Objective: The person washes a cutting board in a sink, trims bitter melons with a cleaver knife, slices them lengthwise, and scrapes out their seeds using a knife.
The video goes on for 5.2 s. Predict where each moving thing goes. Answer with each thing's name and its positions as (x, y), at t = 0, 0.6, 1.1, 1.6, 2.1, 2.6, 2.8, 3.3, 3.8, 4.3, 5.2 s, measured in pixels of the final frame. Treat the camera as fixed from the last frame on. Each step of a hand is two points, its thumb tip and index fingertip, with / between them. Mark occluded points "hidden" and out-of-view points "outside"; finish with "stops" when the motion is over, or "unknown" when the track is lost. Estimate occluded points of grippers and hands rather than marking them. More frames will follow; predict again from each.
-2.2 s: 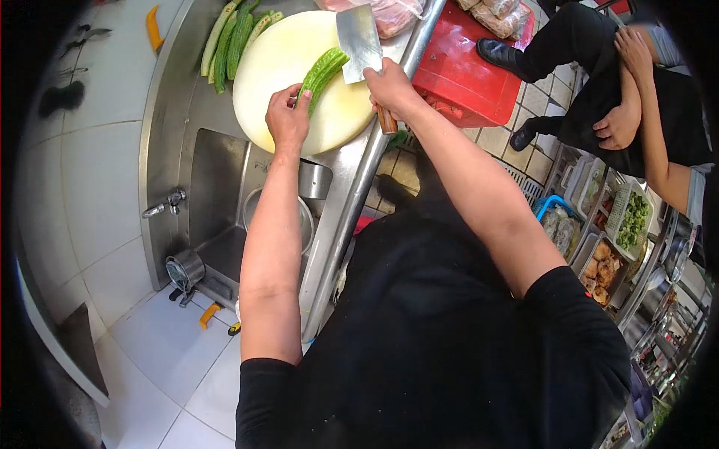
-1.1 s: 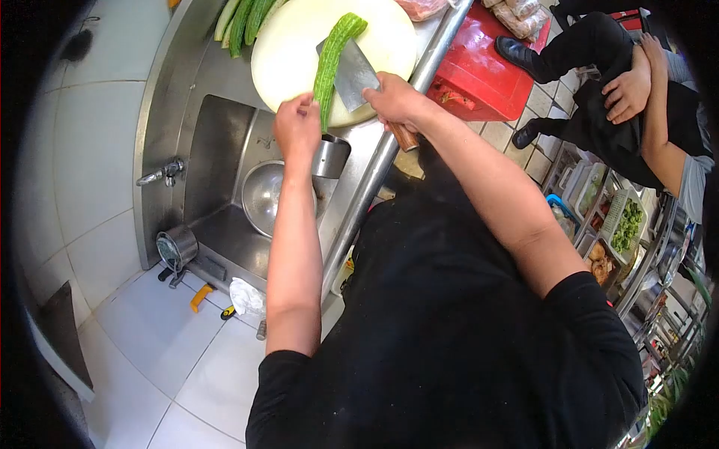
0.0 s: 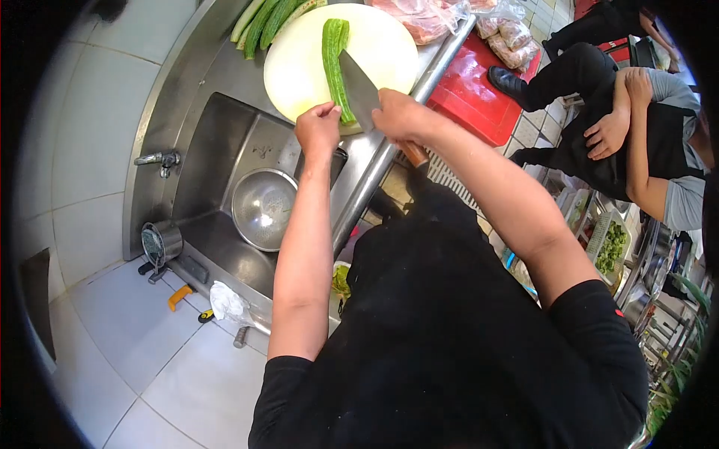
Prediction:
steel cleaver with wooden handle: (366, 101) (353, 93) (413, 100) (401, 38) (372, 23) stops
green bitter melon half: (334, 71) (324, 71) (327, 66) (320, 62) stops
green bitter melon half: hidden (333, 69) (342, 68) (329, 58) (327, 47) stops
metal spoon: hidden hidden hidden hidden hidden hidden hidden hidden (148, 238) (245, 170) (206, 170)
left hand: (338, 107)/(331, 104) (339, 106)/(335, 107) (352, 90)/(313, 78) (307, 96)/(288, 94) (328, 95)/(292, 81) (209, 200)/(210, 201) (200, 233)/(201, 230) (161, 253)/(167, 256) (146, 262)/(147, 259) (165, 188)/(165, 190) (175, 162)/(190, 152)
right hand: (378, 116)/(384, 123) (367, 127)/(374, 118) (437, 132)/(441, 124) (428, 71)/(421, 46) (391, 55)/(386, 32) (318, 16)/(311, 6) (313, 53)/(308, 47) (289, 138)/(289, 133) (193, 187)/(203, 190) (228, 157)/(224, 159) (177, 167)/(173, 164)

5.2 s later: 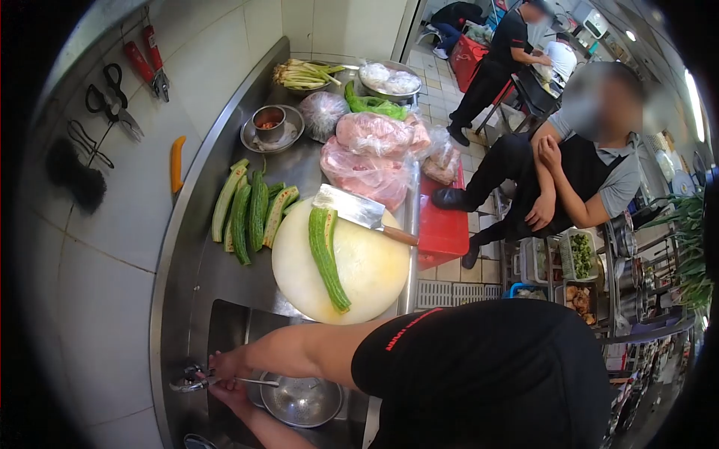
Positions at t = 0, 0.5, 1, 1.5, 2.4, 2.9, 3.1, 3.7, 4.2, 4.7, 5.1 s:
green bitter melon half: (321, 258) (321, 258) (321, 258) (321, 258) (321, 258) (321, 258) (323, 260) (320, 257) (367, 250) (388, 292) (309, 384)
green bitter melon half: (331, 251) (331, 251) (331, 251) (331, 251) (331, 251) (331, 251) (331, 251) (331, 251) (310, 261) (304, 254) (304, 254)
metal spoon: (247, 381) (244, 377) (263, 386) (257, 384) (247, 380) (283, 278) (324, 247) (327, 262) (366, 247) (402, 280) (356, 316)
left hand: (202, 375)/(215, 364) (228, 369)/(238, 358) (253, 374)/(246, 368) (238, 369)/(239, 362) (188, 403)/(191, 400) (186, 384)/(188, 381) (195, 384)/(185, 378) (308, 329)/(284, 325) (328, 295)/(302, 278) (358, 282)/(368, 252) (289, 386)/(278, 372)
right hand: (215, 384)/(205, 380) (242, 380)/(230, 373) (244, 376)/(238, 372) (226, 370)/(214, 353) (235, 379)/(224, 379) (283, 296)/(289, 273) (322, 262)/(334, 234) (324, 281)/(335, 251) (364, 254)/(357, 251) (407, 288)/(375, 302) (369, 321)/(354, 322)

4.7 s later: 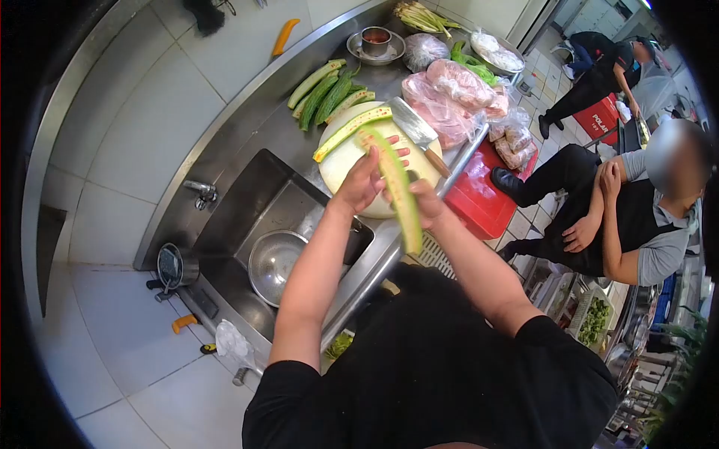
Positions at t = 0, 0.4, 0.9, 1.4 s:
green bitter melon half: (398, 187) (291, 232) (310, 293) (318, 311)
metal spoon: (412, 177) (364, 202) (284, 231) (287, 252)
left hand: (373, 147)/(397, 141) (271, 208)/(271, 197) (269, 274)/(244, 248) (295, 283)/(263, 254)
right hand: (412, 184)/(381, 186) (371, 212)/(359, 208) (305, 223)/(286, 216) (312, 241)/(290, 234)

